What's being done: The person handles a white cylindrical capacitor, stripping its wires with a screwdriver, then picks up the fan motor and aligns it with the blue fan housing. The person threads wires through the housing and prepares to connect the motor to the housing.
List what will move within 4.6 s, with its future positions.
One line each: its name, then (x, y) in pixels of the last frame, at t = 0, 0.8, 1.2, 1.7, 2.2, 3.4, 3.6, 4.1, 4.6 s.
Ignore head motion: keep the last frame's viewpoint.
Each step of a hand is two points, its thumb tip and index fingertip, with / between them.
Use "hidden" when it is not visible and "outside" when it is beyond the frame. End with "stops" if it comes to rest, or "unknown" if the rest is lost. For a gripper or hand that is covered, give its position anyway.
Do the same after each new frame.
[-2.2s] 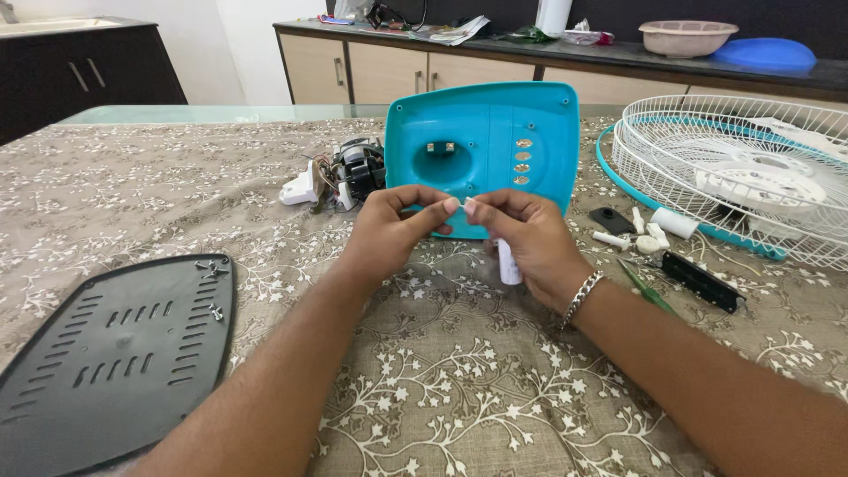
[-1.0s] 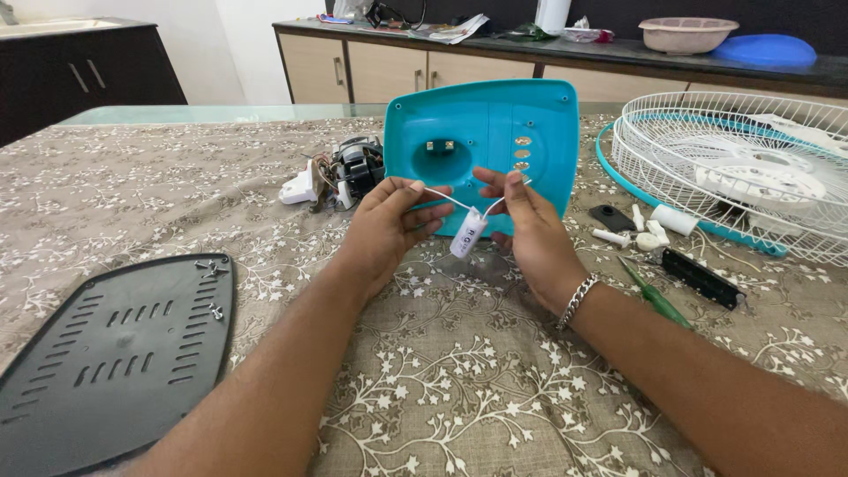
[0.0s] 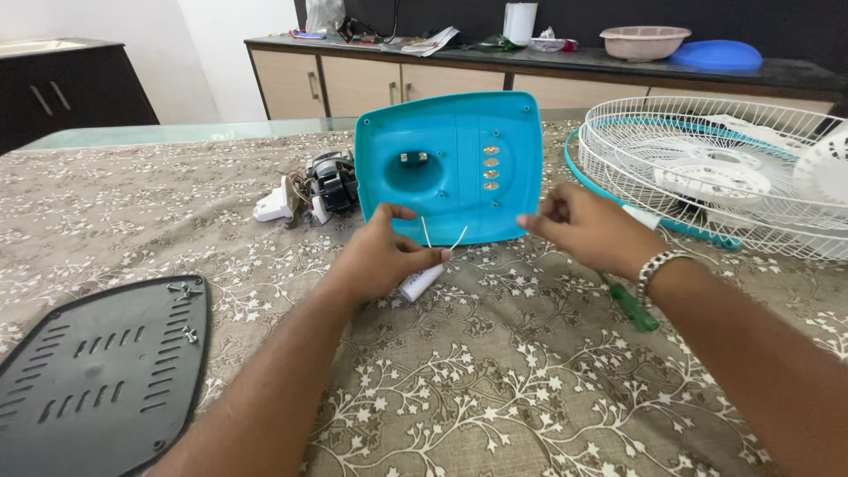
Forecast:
white cylindrical capacitor with wires: (421, 281) (394, 297) (380, 306) (386, 308) (387, 303) (386, 305) (391, 301) (390, 307) (387, 307)
green-handled screwdriver: (624, 299) (536, 227) (518, 181) (485, 211) (472, 213) (480, 212) (495, 202) (487, 207) (466, 218)
left hand: (443, 259)/(408, 222) (469, 277)/(457, 259) (433, 276)/(437, 266) (439, 281)/(436, 268) (437, 276)/(434, 265) (443, 272)/(436, 247) (427, 232)/(418, 218) (433, 276)/(432, 265) (430, 281)/(424, 235)
right hand: (516, 220)/(544, 218) (546, 204)/(525, 185) (482, 198)/(474, 173) (462, 229)/(462, 236) (452, 242)/(460, 244) (458, 233)/(471, 237) (472, 216)/(480, 224) (462, 226)/(469, 233) (447, 251)/(459, 253)

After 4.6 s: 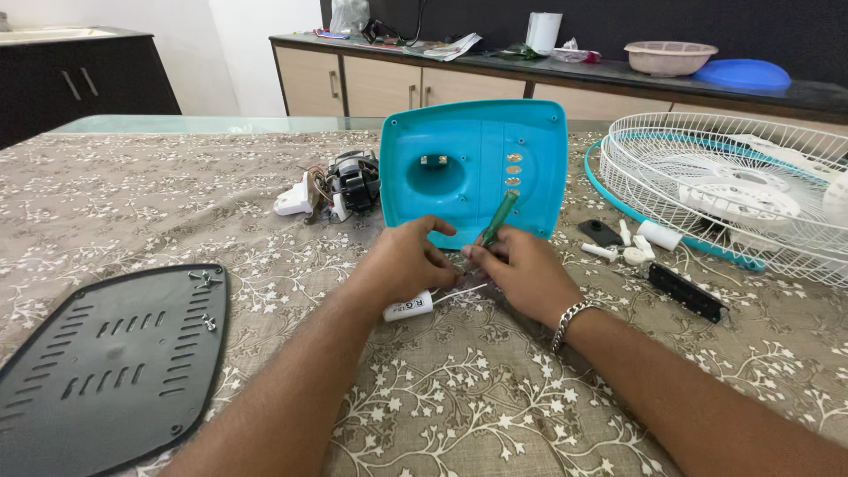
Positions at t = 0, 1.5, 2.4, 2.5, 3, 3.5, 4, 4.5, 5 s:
green-handled screwdriver: (496, 223) (502, 223) (515, 217) (511, 218) (501, 223) (498, 224) (506, 222) (503, 224) (494, 220)
left hand: (453, 283)/(449, 238) (458, 284)/(449, 247) (456, 289)/(452, 270) (453, 288)/(448, 265) (456, 284)/(451, 271) (453, 282)/(452, 273) (456, 282)/(453, 271) (455, 283)/(451, 271) (452, 269)/(445, 261)
right hand: (471, 254)/(483, 257) (473, 247)/(482, 251) (485, 232)/(495, 241) (480, 237)/(492, 247) (475, 250)/(487, 252) (470, 253)/(480, 258) (476, 247)/(484, 251) (476, 250)/(486, 252) (490, 247)/(499, 248)

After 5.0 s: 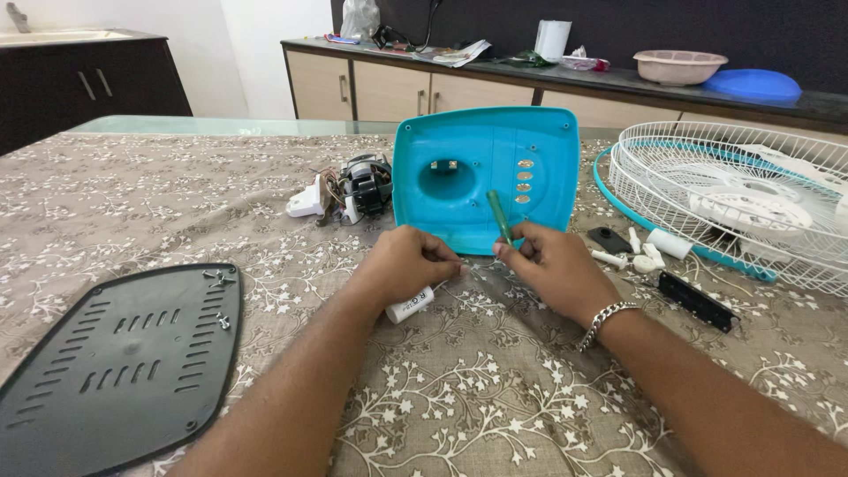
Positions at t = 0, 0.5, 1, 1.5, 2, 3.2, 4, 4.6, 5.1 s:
white cylindrical capacitor with wires: (409, 305) (438, 290) (465, 283) (487, 295) (460, 290) (471, 297) (483, 295) (478, 298) (466, 318)
green-handled screwdriver: (504, 225) (529, 265) (523, 275) (510, 277) stops
left hand: (461, 272)/(454, 264) (447, 256)/(433, 230) (456, 230)/(440, 207) (466, 224)/(471, 222) (463, 217)/(470, 219) (467, 221)/(479, 222) (473, 223)/(485, 216) (475, 223)/(479, 229) (479, 230)/(488, 231)
right hand: (499, 251)/(508, 253) (539, 288)/(551, 267) (528, 288)/(531, 272) (495, 234)/(483, 233) (497, 225)/(485, 229) (502, 224)/(494, 228) (497, 228)/(487, 233) (498, 225)/(476, 230) (498, 242)/(472, 255)

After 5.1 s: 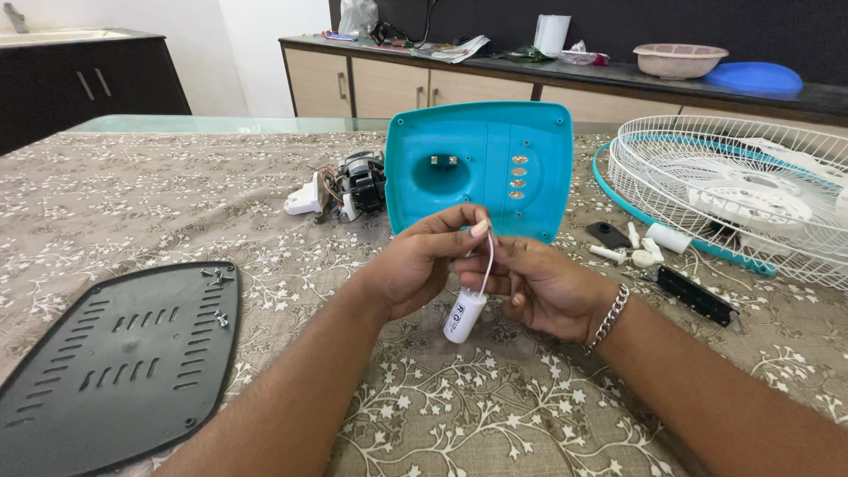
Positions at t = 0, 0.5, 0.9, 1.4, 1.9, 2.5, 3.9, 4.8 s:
white cylindrical capacitor with wires: (464, 315) (494, 248) (451, 293) (455, 288) (513, 299) (495, 262) hidden hidden
left hand: (476, 227)/(485, 228) (473, 214)/(479, 221) (468, 211)/(478, 213) (465, 210)/(476, 213) (469, 210)/(484, 216) (448, 199)/(461, 199) (407, 212)/(379, 192) unknown
right hand: (496, 239)/(470, 252) (491, 223)/(489, 221) (500, 216)/(499, 216) (490, 229)/(472, 234) (482, 232)/(475, 229) (471, 237)/(468, 239) (543, 270)/(549, 260) (428, 247)/(444, 242)

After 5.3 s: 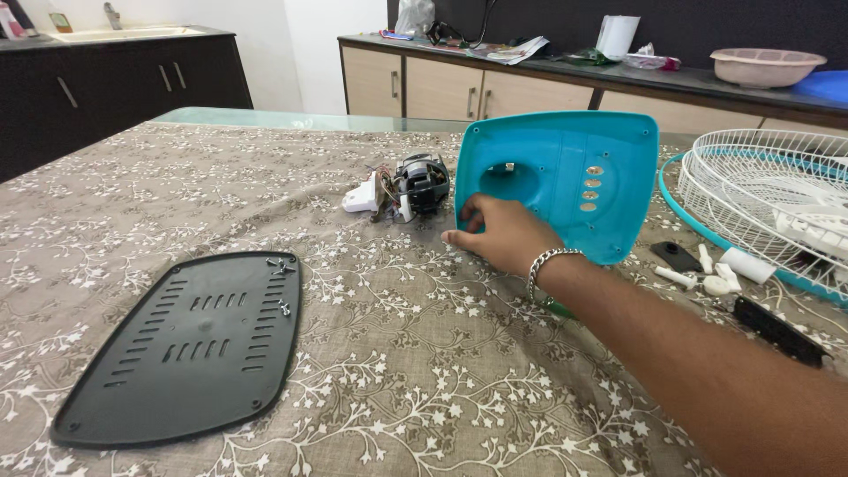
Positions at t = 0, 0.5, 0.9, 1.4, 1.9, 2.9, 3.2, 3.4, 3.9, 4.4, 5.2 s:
fan motor with white bracket and wires: (419, 186) (419, 186) (419, 186) (423, 175) (417, 183) (415, 171) (448, 218) (536, 249) (571, 259) (556, 263) (541, 270)
right hand: (443, 238)/(467, 218) (518, 249)/(533, 240) (591, 270)/(591, 250) (598, 299)/(602, 273) (500, 240)/(516, 241) (472, 265)/(482, 275) (484, 273)/(517, 205) (513, 278)/(538, 207) (591, 241)/(551, 235) (555, 258)/(554, 238) (514, 292)/(555, 232)

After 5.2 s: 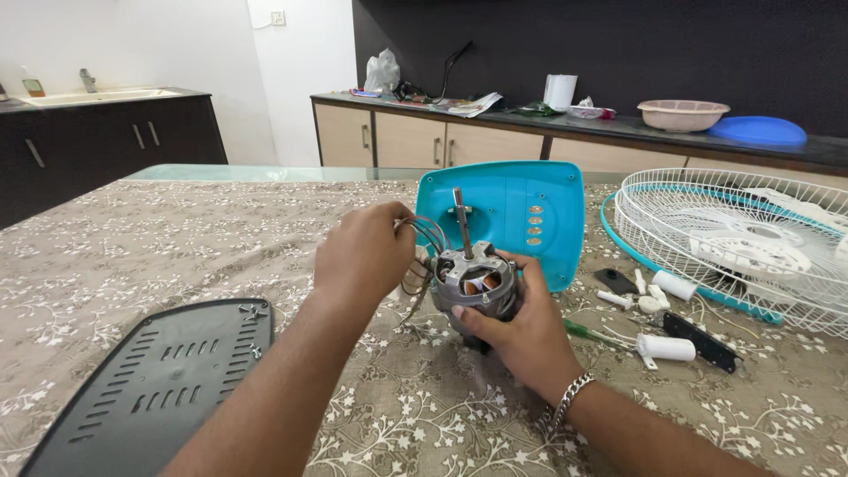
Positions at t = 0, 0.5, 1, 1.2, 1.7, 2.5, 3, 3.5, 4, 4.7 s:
fan motor with white bracket and wires: (474, 289) (477, 284) (503, 272) (512, 272) (505, 284) (487, 296) (466, 303) (477, 292) (478, 292) (502, 278)
left hand: (403, 232)/(404, 225) (409, 217)/(407, 237) (391, 241)/(381, 213) (426, 285)/(431, 252) (427, 261)/(456, 261) (399, 241)/(414, 225) (385, 235)/(390, 195) (425, 267)/(420, 255) (424, 235)/(414, 254) (456, 268)/(442, 274)
right hand: (458, 311)/(492, 257) (466, 301)/(496, 257) (528, 255)/(486, 259) (556, 250)/(489, 259) (542, 251)/(480, 272) (520, 263)/(465, 272) (475, 297)/(472, 280) (479, 290)/(492, 269) (479, 293)/(499, 261) (506, 276)/(520, 260)

